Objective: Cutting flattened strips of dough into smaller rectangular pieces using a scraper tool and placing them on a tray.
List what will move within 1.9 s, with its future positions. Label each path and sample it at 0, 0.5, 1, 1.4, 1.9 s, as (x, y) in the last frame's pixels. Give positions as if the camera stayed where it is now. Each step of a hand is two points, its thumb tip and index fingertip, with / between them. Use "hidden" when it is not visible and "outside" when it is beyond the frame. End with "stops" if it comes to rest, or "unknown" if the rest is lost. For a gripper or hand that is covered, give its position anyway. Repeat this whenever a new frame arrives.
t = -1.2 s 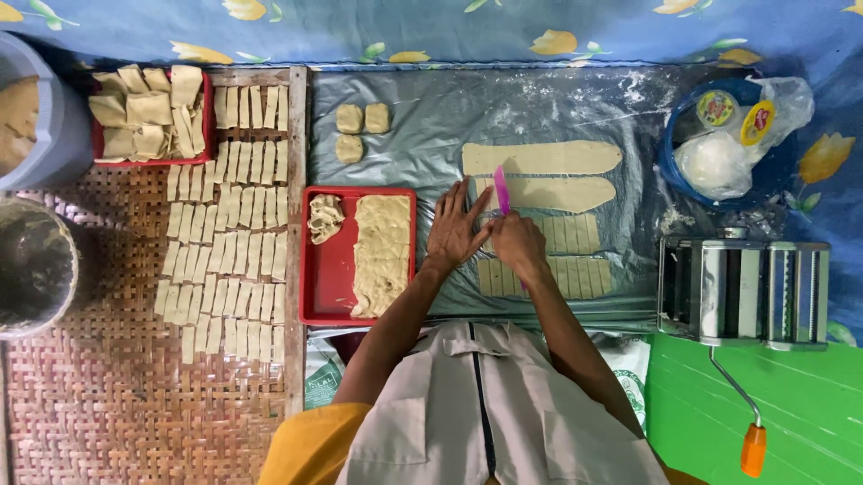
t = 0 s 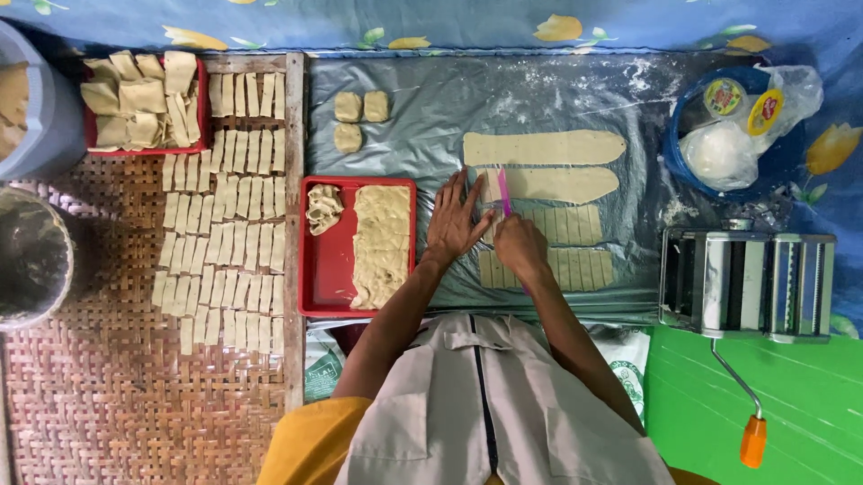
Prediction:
pink plastic knife: (504, 193) (508, 210) (503, 187) (511, 217) (516, 196)
left hand: (494, 211)/(482, 177) (492, 215)/(482, 180) (491, 216)/(484, 181) (495, 217)/(493, 184) (506, 218)/(504, 185)
right hand: (500, 224)/(506, 235) (508, 244)/(508, 253) (501, 217)/(506, 227) (512, 243)/(519, 254) (518, 220)/(521, 234)

